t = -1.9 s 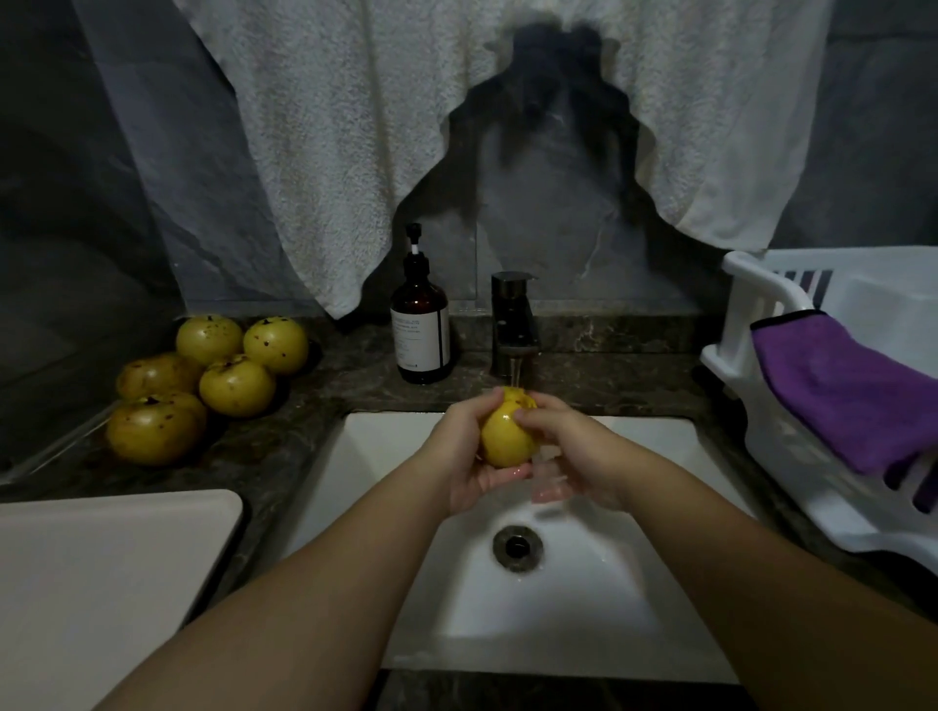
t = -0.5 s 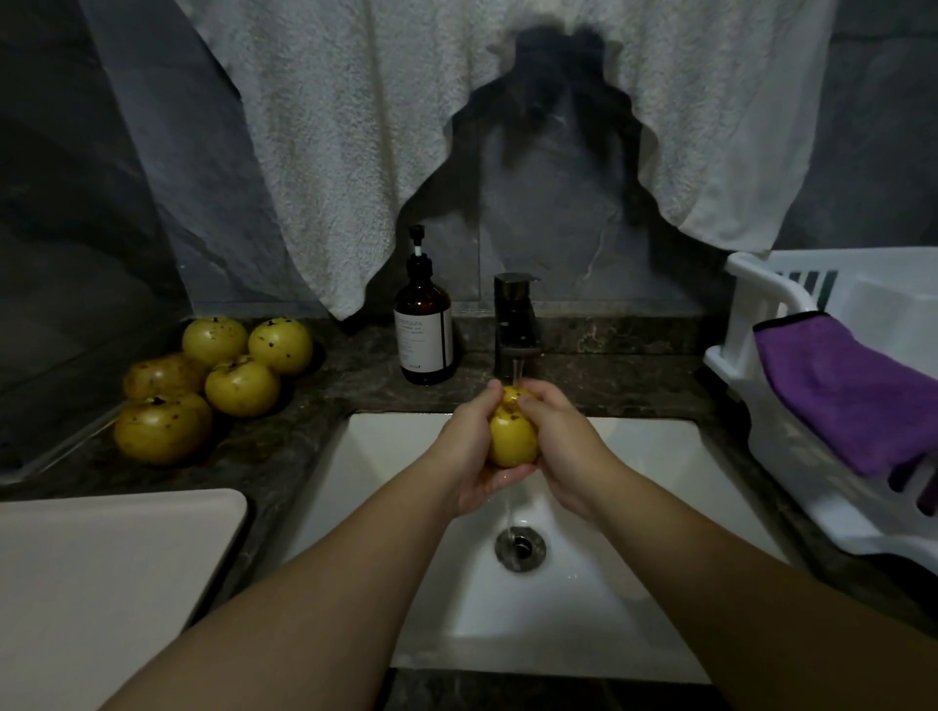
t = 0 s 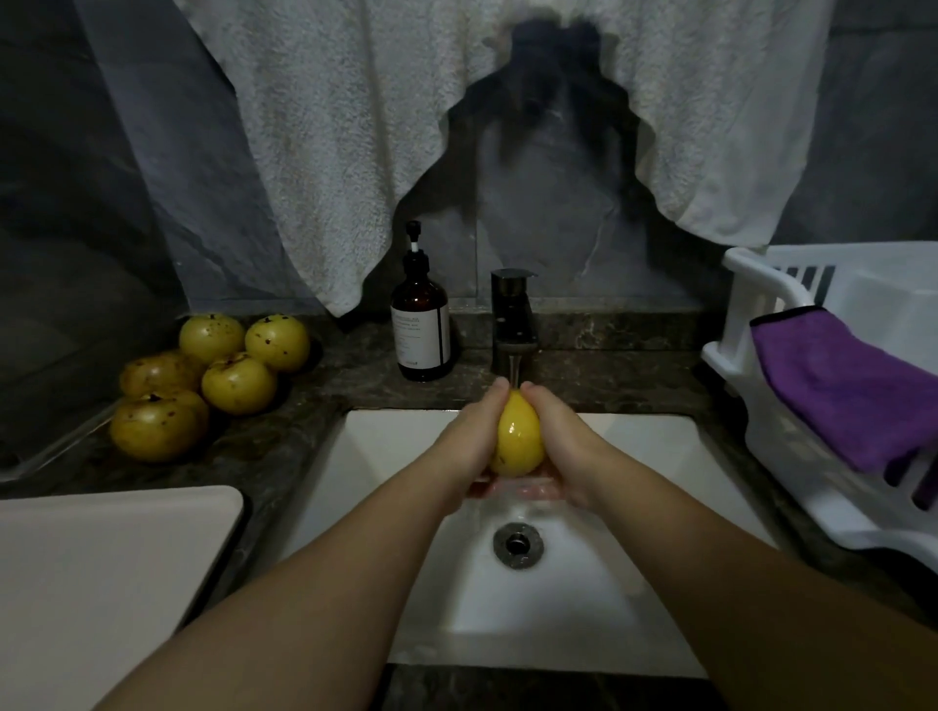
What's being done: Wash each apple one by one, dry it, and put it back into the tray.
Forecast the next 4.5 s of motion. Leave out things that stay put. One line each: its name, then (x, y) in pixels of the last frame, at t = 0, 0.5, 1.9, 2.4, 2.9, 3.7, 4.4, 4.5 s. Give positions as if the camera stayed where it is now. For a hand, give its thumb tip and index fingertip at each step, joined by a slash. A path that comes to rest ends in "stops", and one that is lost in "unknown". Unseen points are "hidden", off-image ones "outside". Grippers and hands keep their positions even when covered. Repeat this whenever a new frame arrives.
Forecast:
yellow apple: (517, 434) (508, 428) (509, 440) (516, 440) (522, 426) (510, 425) (510, 411) (509, 406)
left hand: (502, 372)/(511, 411) (481, 372)/(494, 397) (481, 382)/(493, 407) (498, 379)/(501, 409) (557, 460)/(514, 392) (554, 454)/(514, 391) (551, 427)/(503, 383) (551, 423)/(502, 379)
right hand: (516, 383)/(508, 416) (504, 389)/(505, 388) (515, 389)/(515, 406) (521, 384)/(519, 395) (526, 390)/(515, 412) (506, 392)/(517, 400) (518, 377)/(505, 410) (523, 372)/(519, 406)

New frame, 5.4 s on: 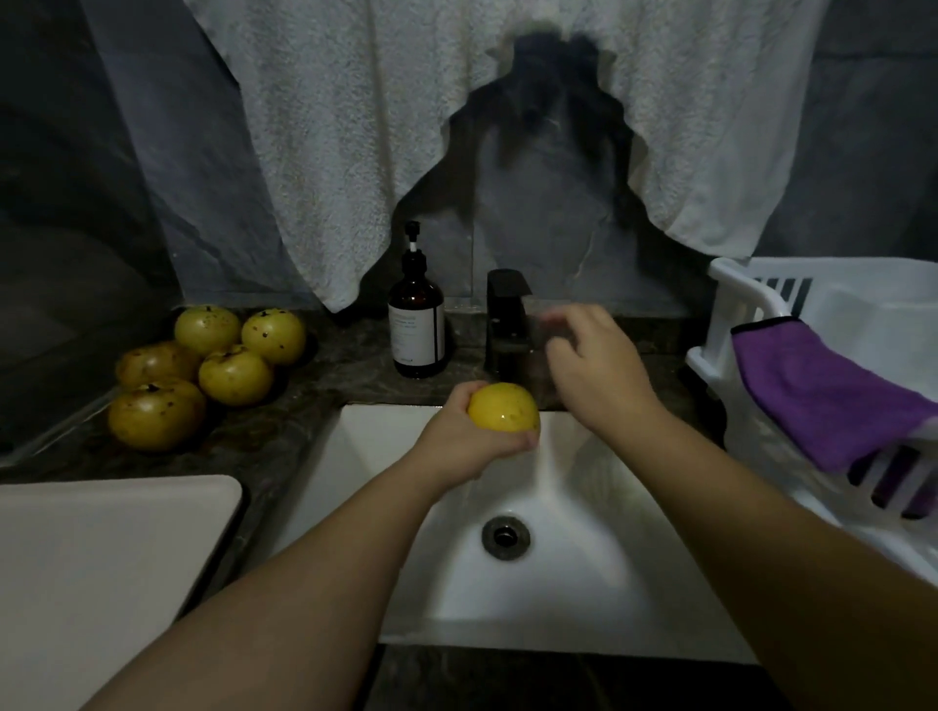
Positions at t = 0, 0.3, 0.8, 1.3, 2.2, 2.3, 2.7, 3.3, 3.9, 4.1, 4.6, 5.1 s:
yellow apple: (503, 412) (524, 429) (542, 413) (545, 440) (471, 424) (469, 417) (412, 367) (389, 365) (401, 366) (398, 365) (411, 375) (507, 443)
left hand: (541, 434)/(495, 381) (557, 476)/(522, 393) (484, 434)/(488, 390) (472, 450)/(465, 443) (501, 410)/(456, 400) (497, 404)/(454, 393) (414, 341)/(394, 351) (396, 347)/(370, 348) (409, 347)/(380, 344) (401, 345)/(378, 346) (386, 348)/(428, 360) (520, 395)/(538, 447)
right hand: (549, 335)/(532, 316) (502, 424)/(520, 407) (510, 428)/(547, 384) (514, 438)/(547, 400) (546, 466)/(540, 450) (529, 495)/(519, 426) (472, 295)/(461, 295) (412, 223)/(398, 244) (416, 240)/(401, 236) (411, 228)/(395, 235) (420, 325)/(405, 321) (506, 389)/(510, 388)

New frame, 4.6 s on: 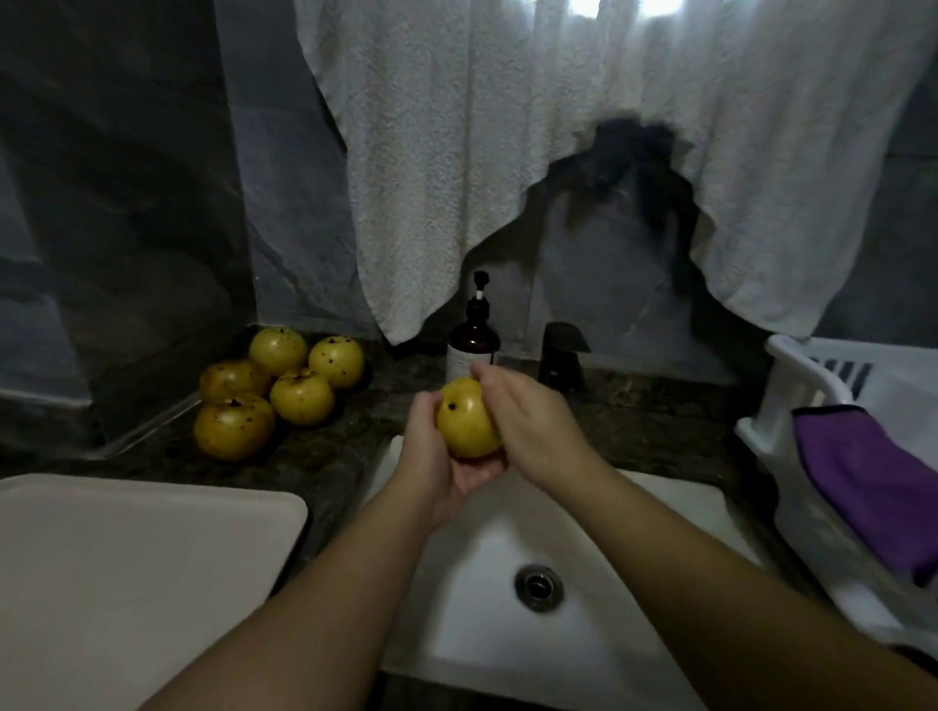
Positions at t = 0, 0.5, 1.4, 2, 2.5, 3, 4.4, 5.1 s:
yellow apple: (471, 418) (555, 494) (556, 476) (556, 484) (565, 476) (567, 500) (572, 490) (570, 480)
left hand: (449, 390)/(484, 404) (572, 449)/(584, 502) (554, 435)/(591, 478) (554, 438)/(594, 487) (540, 440)/(575, 464) (572, 450)/(591, 487) (599, 468)/(578, 444) (552, 429)/(573, 449)
right hand: (488, 374)/(471, 367) (560, 442)/(560, 440) (572, 432)/(562, 420) (557, 443)/(550, 421) (547, 452)/(561, 415) (547, 451)/(542, 444) (589, 443)/(565, 443) (570, 434)/(563, 431)

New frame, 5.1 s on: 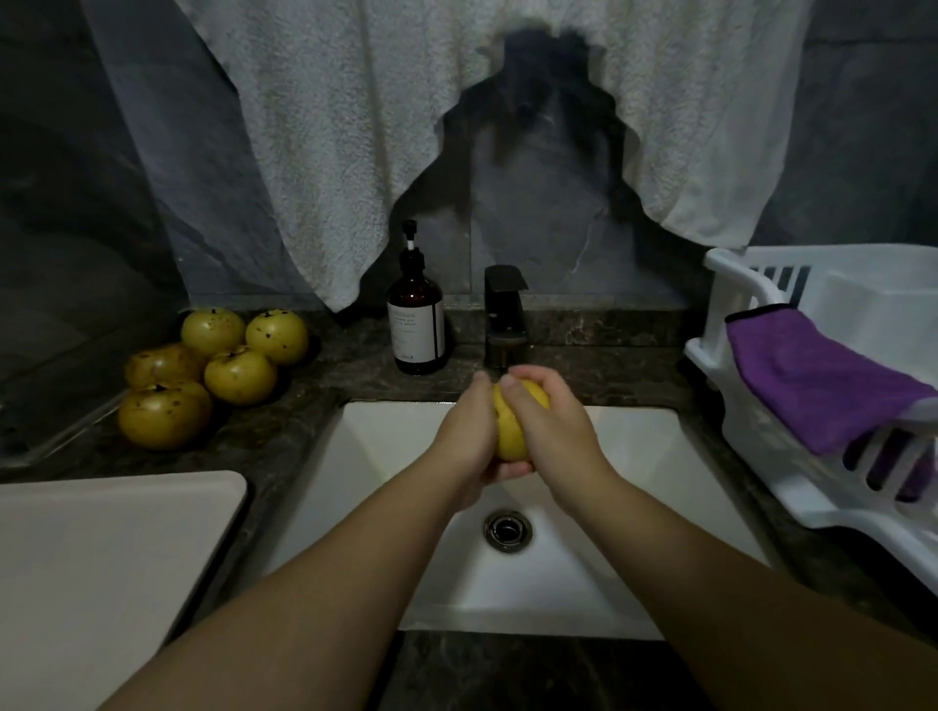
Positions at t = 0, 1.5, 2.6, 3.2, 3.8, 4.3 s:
left hand: (494, 371)/(518, 388) (492, 363)/(507, 384) (531, 380)/(508, 385) (529, 378)/(504, 387) (533, 384)/(517, 390) (504, 360)/(506, 382)
right hand: (510, 373)/(505, 372) (528, 364)/(520, 362) (538, 372)/(517, 375) (530, 374)/(509, 369) (544, 369)/(521, 383) (528, 355)/(514, 365)

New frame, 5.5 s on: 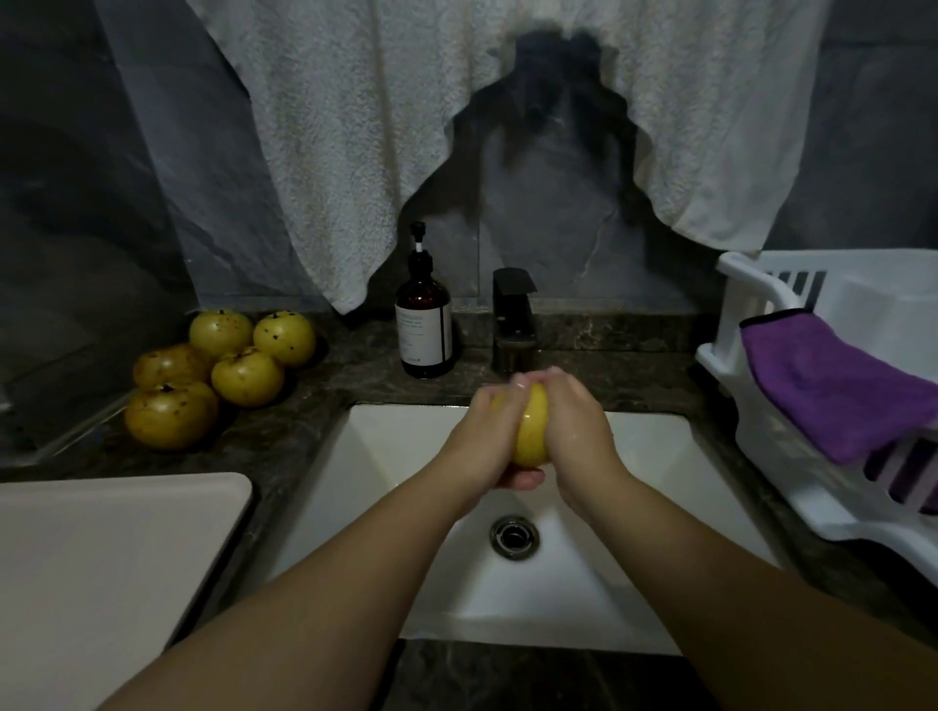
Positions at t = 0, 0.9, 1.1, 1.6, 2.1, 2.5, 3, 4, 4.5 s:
yellow apple: (529, 424) (513, 425) (508, 426) (510, 421) (507, 425) (517, 422) (515, 424) (486, 420) (514, 433)
left hand: (525, 375)/(522, 393) (499, 369)/(549, 419) (500, 396)/(538, 417) (499, 367)/(531, 402) (535, 392)/(517, 406) (523, 386)/(521, 392) (509, 373)/(515, 393) (468, 376)/(498, 398) (508, 397)/(539, 410)
right hand: (545, 365)/(523, 370) (536, 363)/(512, 377) (491, 389)/(491, 379) (504, 381)/(507, 366) (481, 465)/(491, 377) (517, 385)/(505, 369) (512, 410)/(497, 370) (485, 437)/(486, 395) (507, 394)/(501, 384)

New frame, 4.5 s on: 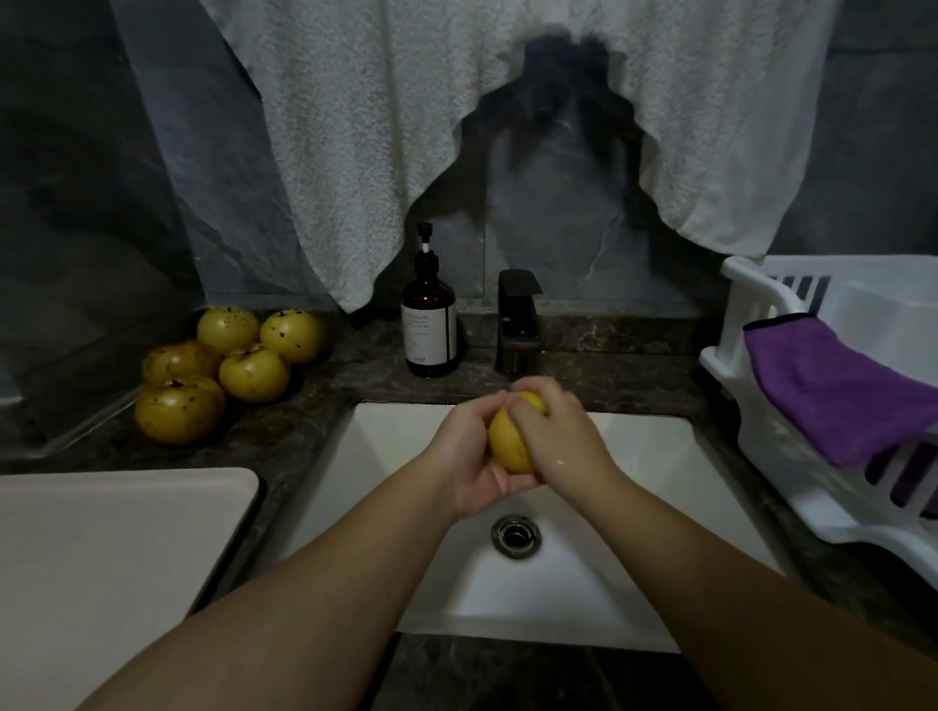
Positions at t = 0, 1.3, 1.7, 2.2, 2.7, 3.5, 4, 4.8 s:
yellow apple: (517, 432) (520, 408) (523, 423) (521, 422) (535, 425) (522, 427) (515, 429) (507, 413)
left hand: (512, 396)/(542, 410) (509, 369)/(534, 397) (515, 381)/(535, 401) (513, 382)/(529, 393) (522, 386)/(523, 375) (517, 369)/(517, 382) (514, 369)/(524, 401) (504, 365)/(506, 390)
right hand: (511, 394)/(504, 383) (497, 414)/(518, 361) (506, 406)/(513, 375) (515, 385)/(511, 367) (551, 375)/(538, 390) (522, 367)/(519, 397) (523, 369)/(513, 379) (559, 369)/(545, 371)

